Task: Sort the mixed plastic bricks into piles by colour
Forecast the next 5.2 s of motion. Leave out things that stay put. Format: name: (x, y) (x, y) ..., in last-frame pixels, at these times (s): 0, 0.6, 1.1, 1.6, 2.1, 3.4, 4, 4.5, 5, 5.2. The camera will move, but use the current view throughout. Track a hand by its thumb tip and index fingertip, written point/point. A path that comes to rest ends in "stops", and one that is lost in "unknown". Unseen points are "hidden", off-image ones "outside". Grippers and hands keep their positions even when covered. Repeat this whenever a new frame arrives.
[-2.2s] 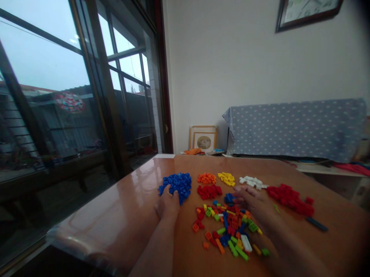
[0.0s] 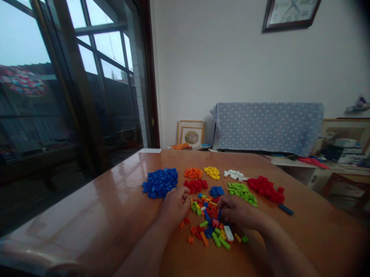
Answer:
long blue brick: (220, 215) (220, 217) (222, 204) (215, 188) (213, 191) (212, 184) (215, 190) hidden hidden hidden
right hand: (227, 214)/(221, 213) (227, 220)/(223, 217) (228, 208)/(228, 208) (218, 191)/(218, 189) (215, 190)/(216, 190) (215, 183)/(214, 186) (221, 191)/(216, 188) (209, 216)/(214, 221) (207, 217)/(211, 220) (208, 213)/(212, 216)

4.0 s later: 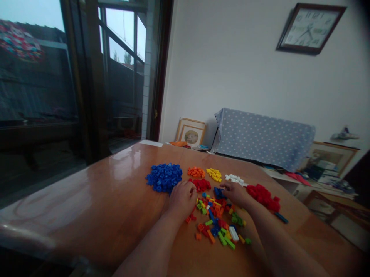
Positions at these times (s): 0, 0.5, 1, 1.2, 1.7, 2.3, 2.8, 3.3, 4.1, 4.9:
bunch of lime green bricks: (237, 219) (237, 219) (237, 219) (237, 219) (237, 219) (237, 219) (237, 219) (237, 219) (232, 214) (249, 212)
left hand: (194, 191)/(195, 194) (193, 191)/(195, 193) (193, 190)/(195, 193) (193, 190)/(195, 193) (193, 190)/(194, 193) (194, 192)/(196, 194) (196, 202)/(203, 200) (199, 199)/(203, 198) (208, 182)/(209, 181) (206, 181)/(206, 182)
right hand: (225, 193)/(220, 190) (215, 215)/(220, 220) (213, 216)/(217, 219) (214, 212)/(218, 215) unknown

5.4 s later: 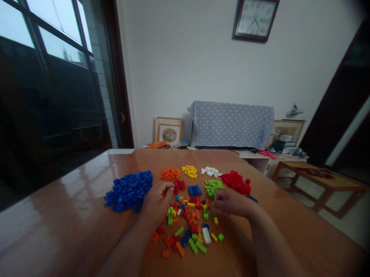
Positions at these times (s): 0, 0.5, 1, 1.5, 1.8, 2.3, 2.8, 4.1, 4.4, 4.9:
small lime green brick: (206, 215) (208, 212) (223, 197) hidden hidden hidden hidden hidden hidden hidden
small lime green brick: hidden hidden (207, 212) (206, 212) (210, 211) (222, 199) hidden hidden hidden hidden
small yellow brick: hidden hidden (205, 207) (205, 207) (205, 207) (205, 207) (205, 206) (196, 175) (194, 177) hidden
right hand: (216, 205)/(219, 206) (216, 207)/(220, 210) (227, 199)/(223, 195) (208, 213)/(213, 212) (215, 209)/(217, 210) (222, 195)/(226, 198) (210, 211)/(204, 206) (194, 173)/(196, 174) (197, 173)/(197, 173) (193, 199)/(189, 200)

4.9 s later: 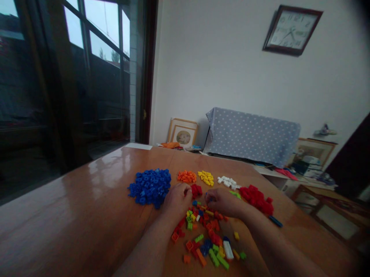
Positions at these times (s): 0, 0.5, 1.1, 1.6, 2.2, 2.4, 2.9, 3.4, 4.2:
long yellow brick: (209, 213) (207, 211) (204, 208) (204, 208) (203, 209) (203, 209) hidden hidden (207, 185)
right hand: (213, 206)/(209, 206) (207, 208)/(204, 208) (214, 215)/(214, 214) (210, 215)/(206, 208) (211, 214)/(211, 215) (212, 212)/(210, 211) (208, 210)/(205, 211) (204, 208)/(203, 208) (209, 188)/(209, 190)

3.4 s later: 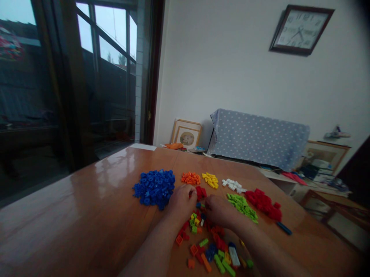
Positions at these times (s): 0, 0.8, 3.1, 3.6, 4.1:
right hand: (209, 211)/(208, 211) (214, 190)/(214, 192) (213, 182)/(214, 182) (215, 182)/(215, 185) (231, 196)/(228, 194)

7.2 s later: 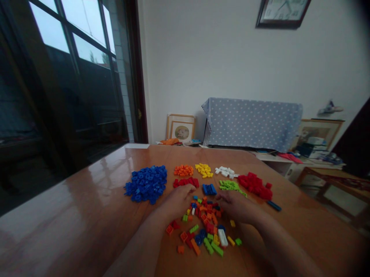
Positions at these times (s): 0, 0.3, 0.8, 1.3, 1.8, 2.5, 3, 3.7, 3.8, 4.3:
flat yellow brick: hidden hidden hidden (191, 214) (191, 214) (192, 211) (199, 193) (191, 186) (187, 184) (186, 183)
flat yellow brick: hidden hidden hidden hidden hidden hidden (201, 195) (212, 185) (219, 179) (210, 172)
left hand: (193, 195)/(198, 195) (192, 200)/(200, 197) (200, 209)/(210, 203) (191, 196)/(196, 193) (178, 204)/(180, 208) (192, 219)/(189, 214) (201, 202)/(202, 194) (191, 188)/(190, 186) (189, 187)/(187, 185) (187, 186)/(186, 184)
right hand: (222, 203)/(217, 205) (223, 208)/(215, 209) (217, 202)/(211, 202) (220, 206)/(212, 207) (220, 207)/(215, 209) (215, 204)/(211, 205) (201, 200)/(202, 204) (213, 189)/(215, 191) (218, 180)/(220, 182) (212, 173)/(212, 174)

